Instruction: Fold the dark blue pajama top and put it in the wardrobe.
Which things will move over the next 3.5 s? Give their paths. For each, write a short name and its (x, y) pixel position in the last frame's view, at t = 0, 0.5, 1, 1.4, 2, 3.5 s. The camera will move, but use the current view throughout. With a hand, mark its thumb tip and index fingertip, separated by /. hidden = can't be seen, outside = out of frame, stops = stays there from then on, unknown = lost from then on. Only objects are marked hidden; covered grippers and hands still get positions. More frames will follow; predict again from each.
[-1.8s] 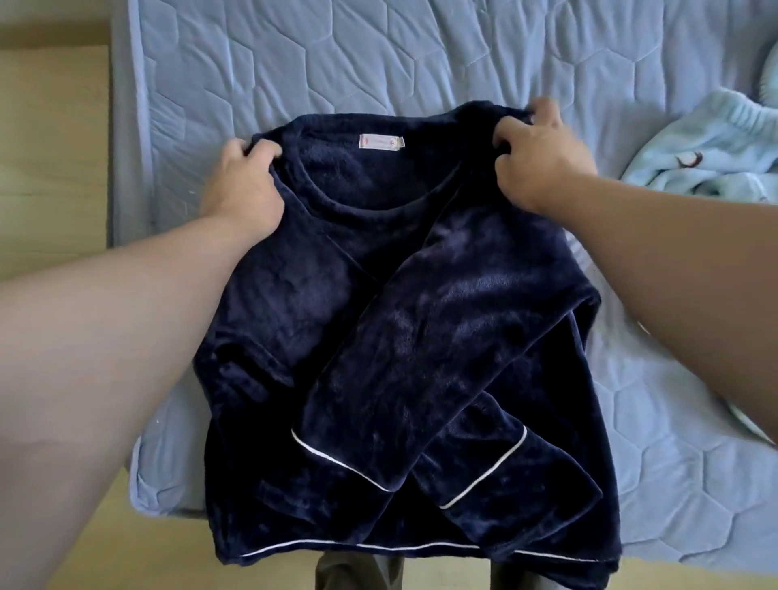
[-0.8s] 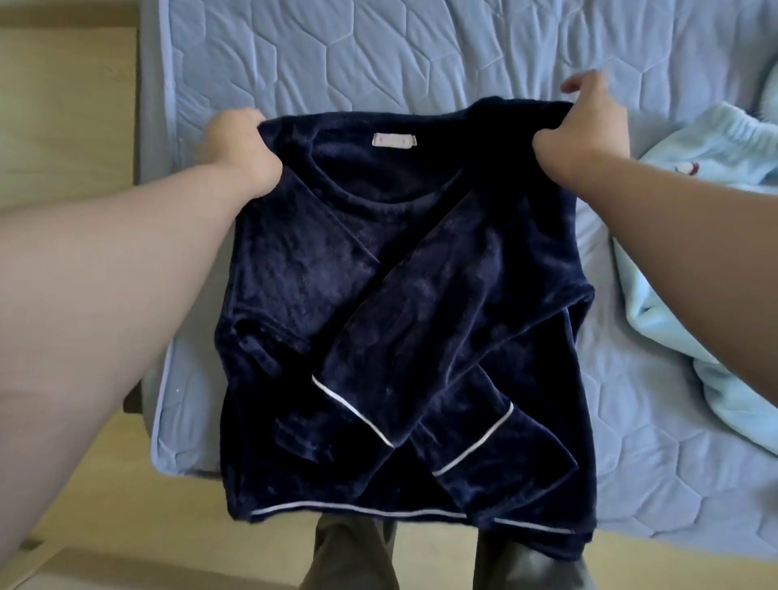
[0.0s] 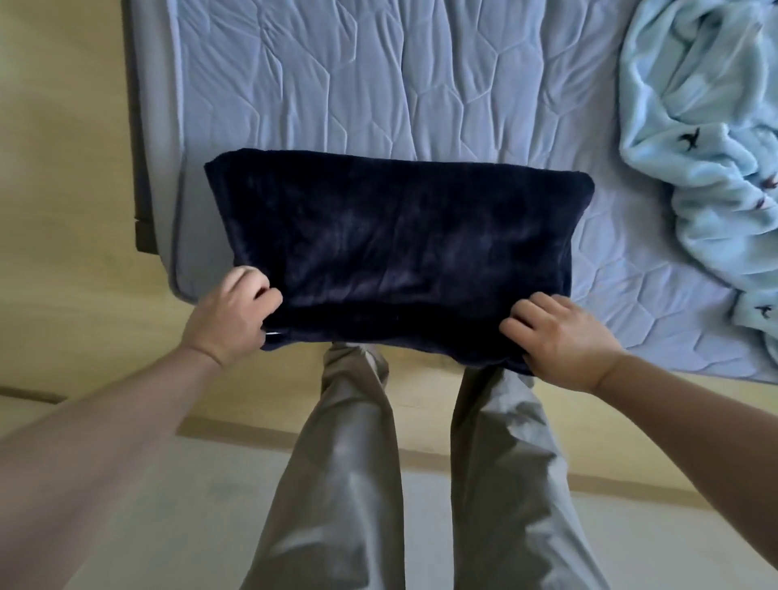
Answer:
dark blue pajama top: (401, 253) (394, 269) (405, 264) (408, 217) (410, 118) (410, 143)
left hand: (235, 321)/(258, 311) (268, 267)/(276, 248) (291, 230)/(298, 197) (231, 139)/(232, 127) (281, 129)/(249, 155) (391, 119)/(375, 63)
right hand: (525, 339)/(515, 327) (487, 294)/(488, 274) (513, 229)/(504, 206) (559, 159)/(554, 155) (530, 114)/(581, 129) (436, 117)/(453, 70)

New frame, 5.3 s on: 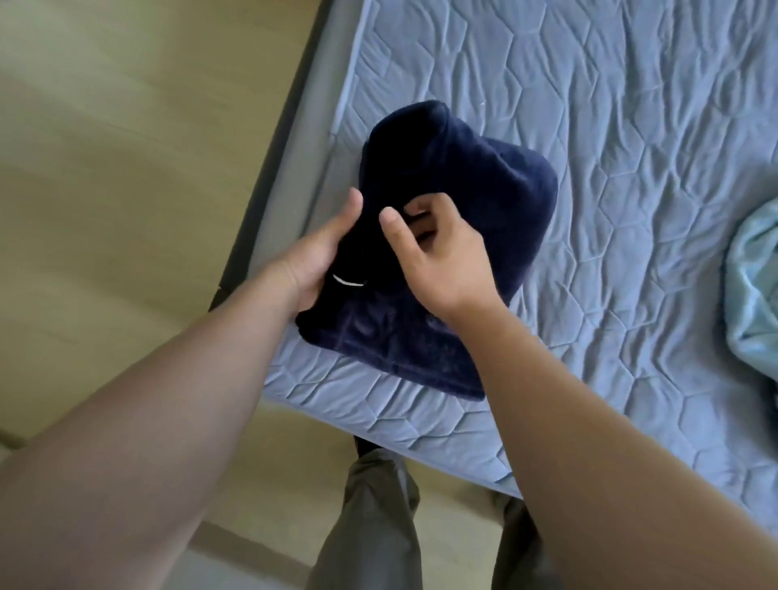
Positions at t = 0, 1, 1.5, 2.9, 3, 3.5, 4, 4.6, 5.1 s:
dark blue pajama top: (432, 249) (411, 265) (432, 264) hidden hidden hidden hidden hidden hidden
left hand: (365, 200)/(387, 227) (379, 177)/(346, 165) (414, 147)/(384, 174) unknown
right hand: (386, 211)/(406, 214) (388, 162)/(409, 139) (507, 141)/(521, 174) unknown

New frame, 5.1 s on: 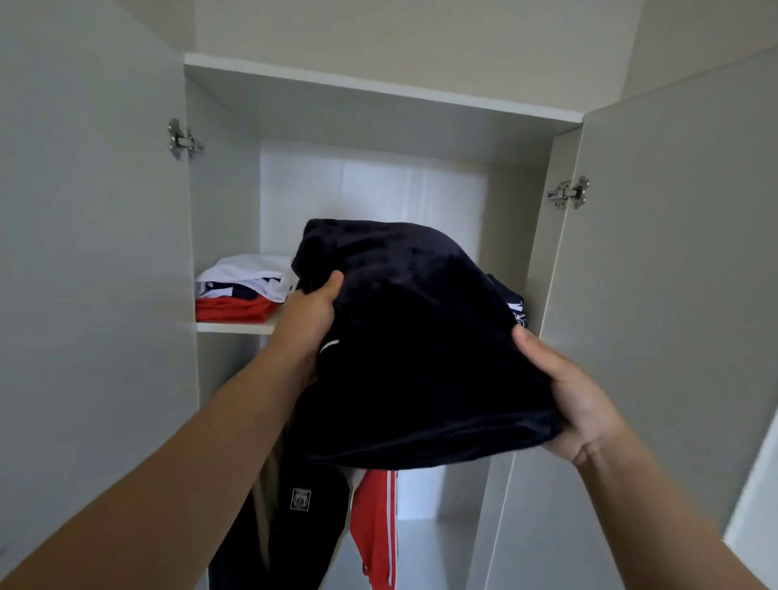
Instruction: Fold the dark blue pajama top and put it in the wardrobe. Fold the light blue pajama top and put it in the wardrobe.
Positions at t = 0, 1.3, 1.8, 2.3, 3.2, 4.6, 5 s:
dark blue pajama top: (419, 350) (349, 219) (345, 267) (327, 264) (323, 256) hidden hidden
left hand: (339, 266)/(334, 281) (322, 217)/(322, 219) (338, 261)/(332, 231) (313, 282)/(313, 260) (323, 267)/(319, 264) outside unknown
right hand: (502, 333)/(476, 325) (383, 206)/(402, 220) (354, 288)/(355, 252) (346, 284)/(336, 262) (353, 269)/(353, 271) unknown

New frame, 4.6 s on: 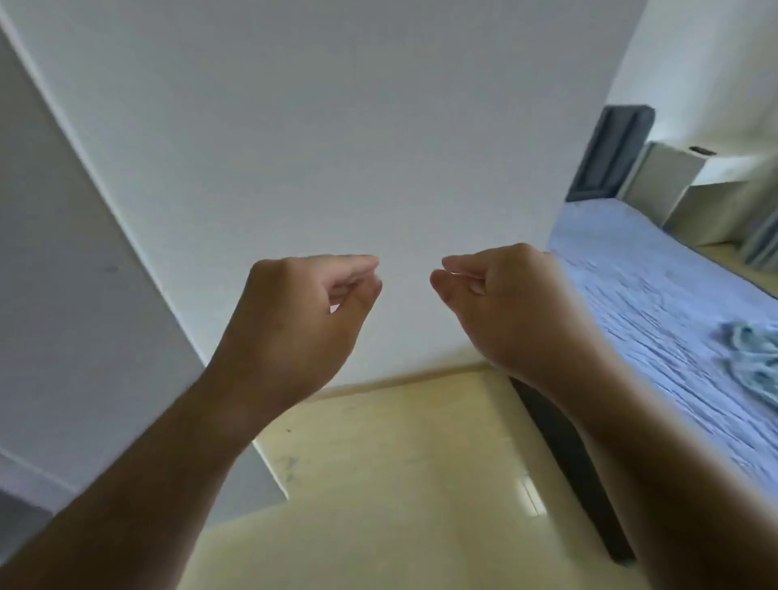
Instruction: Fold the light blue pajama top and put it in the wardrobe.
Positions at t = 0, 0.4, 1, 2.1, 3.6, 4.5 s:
left hand: (376, 277)/(378, 256) outside outside outside outside outside
right hand: (440, 267)/(456, 277) outside outside outside outside outside

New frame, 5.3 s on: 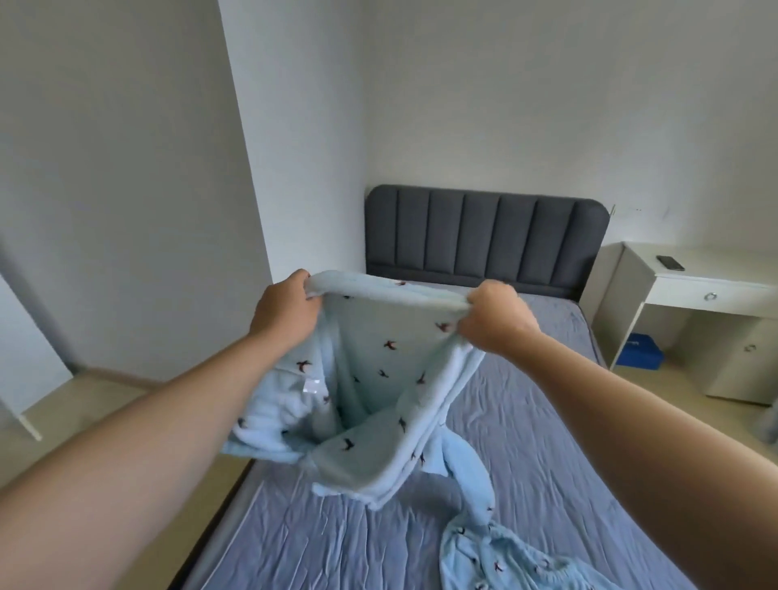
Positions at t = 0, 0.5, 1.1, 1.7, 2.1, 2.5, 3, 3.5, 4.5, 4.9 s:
light blue pajama top: (365, 383) (369, 421) (387, 440) (326, 399) (304, 433) (310, 433) (362, 451) (376, 527) (380, 575) outside
left hand: (314, 290)/(307, 298) (362, 278)/(368, 279) (341, 341)/(356, 337) (292, 210)/(304, 211) (245, 228)/(260, 251) (206, 302)/(201, 302) (239, 376)/(232, 383) (218, 485)/(225, 490) (236, 538)/(240, 518) (246, 586)/(233, 583)
right hand: (472, 323)/(477, 325) (381, 324)/(386, 331) (403, 294)/(402, 292) (396, 392)/(382, 373) (409, 454)/(415, 434) (460, 351)/(439, 348) (433, 292)/(442, 321) (483, 440)/(485, 420) (528, 502)/(525, 497) (551, 537)/(545, 534)

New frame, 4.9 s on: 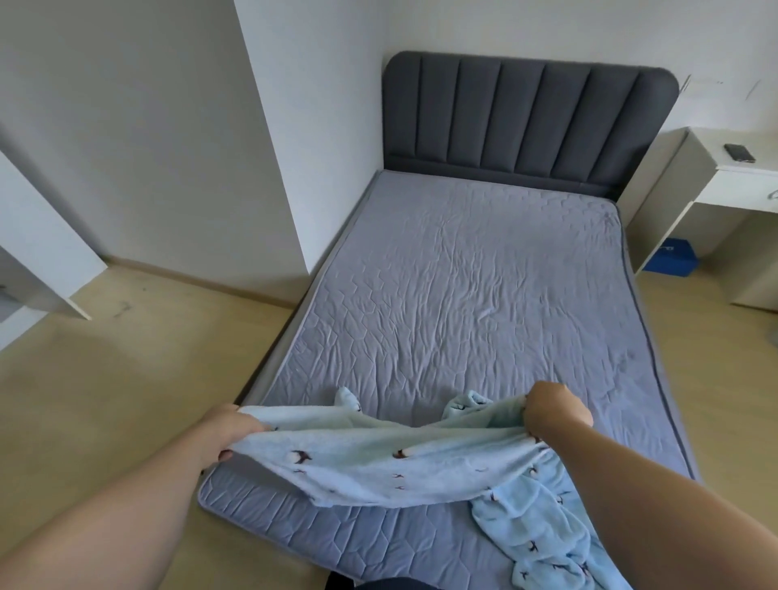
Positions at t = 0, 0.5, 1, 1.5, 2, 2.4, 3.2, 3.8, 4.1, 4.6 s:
light blue pajama top: (383, 456) (372, 495) (364, 368) (362, 176) (360, 332) (363, 368) (352, 408) (351, 411) stops
right hand: (543, 411)/(537, 409) (480, 464)/(482, 452) (461, 305)/(463, 306) (516, 171)/(513, 158) (419, 384)/(412, 381) (424, 468)/(423, 463) (377, 519)/(378, 510) (357, 465)/(372, 473) (364, 477)/(371, 472) (372, 486)/(379, 477)

